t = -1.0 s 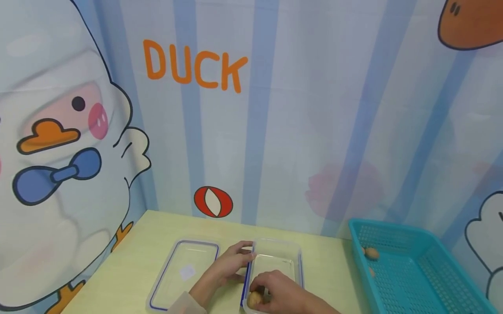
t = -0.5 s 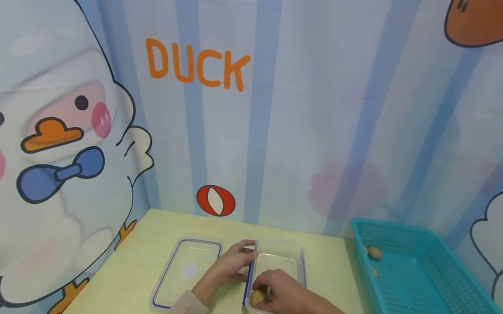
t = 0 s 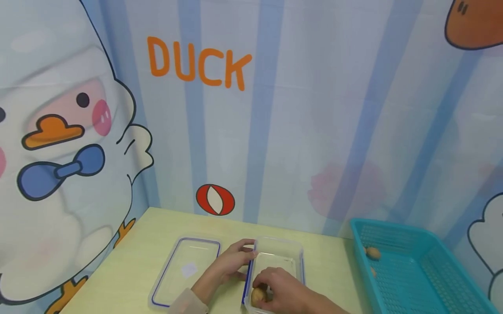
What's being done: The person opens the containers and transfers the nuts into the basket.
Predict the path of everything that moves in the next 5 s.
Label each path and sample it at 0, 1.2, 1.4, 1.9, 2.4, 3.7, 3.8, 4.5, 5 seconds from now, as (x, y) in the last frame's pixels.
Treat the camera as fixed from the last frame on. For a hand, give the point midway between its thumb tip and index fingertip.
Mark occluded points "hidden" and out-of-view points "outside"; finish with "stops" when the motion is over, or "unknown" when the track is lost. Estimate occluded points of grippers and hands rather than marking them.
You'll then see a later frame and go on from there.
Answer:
walnut: (258, 297) (296, 263) (315, 256) (356, 239) (373, 238) (373, 255) (372, 256) (370, 259) (370, 259)
right hand: (253, 285) (289, 254) (305, 249) (343, 231) (359, 230) (359, 246) (359, 246) (360, 241) (336, 229)

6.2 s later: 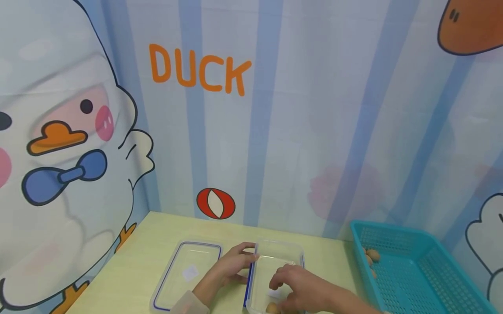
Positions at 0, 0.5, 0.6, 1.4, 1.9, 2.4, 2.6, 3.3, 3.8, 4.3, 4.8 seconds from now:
walnut: (272, 309) (272, 309) (272, 309) (272, 307) (273, 302) (285, 278) (295, 267) (333, 247) (359, 240) (377, 246) (382, 257)
right hand: (271, 286) (266, 293) (266, 294) (266, 296) (266, 290) (279, 269) (287, 259) (321, 240) (346, 232) (364, 239) (369, 247)

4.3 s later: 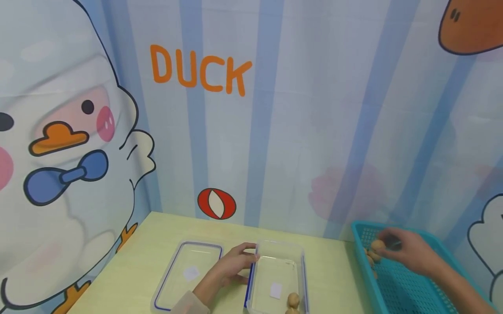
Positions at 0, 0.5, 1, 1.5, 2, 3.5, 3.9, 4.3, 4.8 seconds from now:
walnut: (378, 247) (383, 257) (387, 267) stops
walnut: (293, 300) (293, 300) (293, 300) (293, 300) (293, 300) (293, 298) (293, 298) (292, 296) (288, 284)
right hand: (365, 239) (370, 248) (369, 249) (347, 234) (298, 249) (286, 287) (287, 287) (286, 285) (280, 275)

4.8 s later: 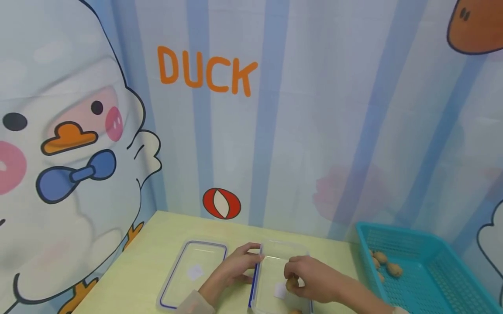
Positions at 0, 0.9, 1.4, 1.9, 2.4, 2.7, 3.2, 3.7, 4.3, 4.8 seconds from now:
walnut: (292, 284) (335, 251) (357, 246) (380, 247) (389, 254) (389, 259) (385, 260) (387, 278) stops
right hand: (284, 275) (321, 245) (343, 239) (365, 238) (374, 244) (375, 247) (370, 249) (371, 242) (318, 237) (287, 266)

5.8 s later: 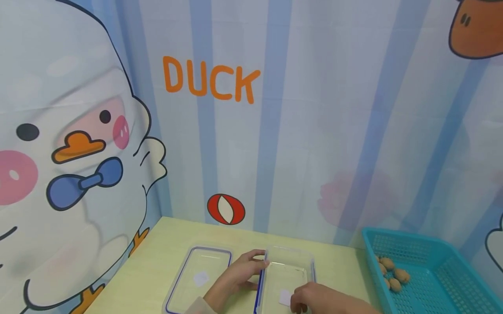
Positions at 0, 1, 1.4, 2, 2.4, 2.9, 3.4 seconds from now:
walnut: hidden (306, 293) (339, 268) (386, 254) (396, 254) (398, 265) (394, 279)
right hand: (288, 304) (296, 282) (325, 257) (370, 241) (382, 241) (382, 250) (378, 240)

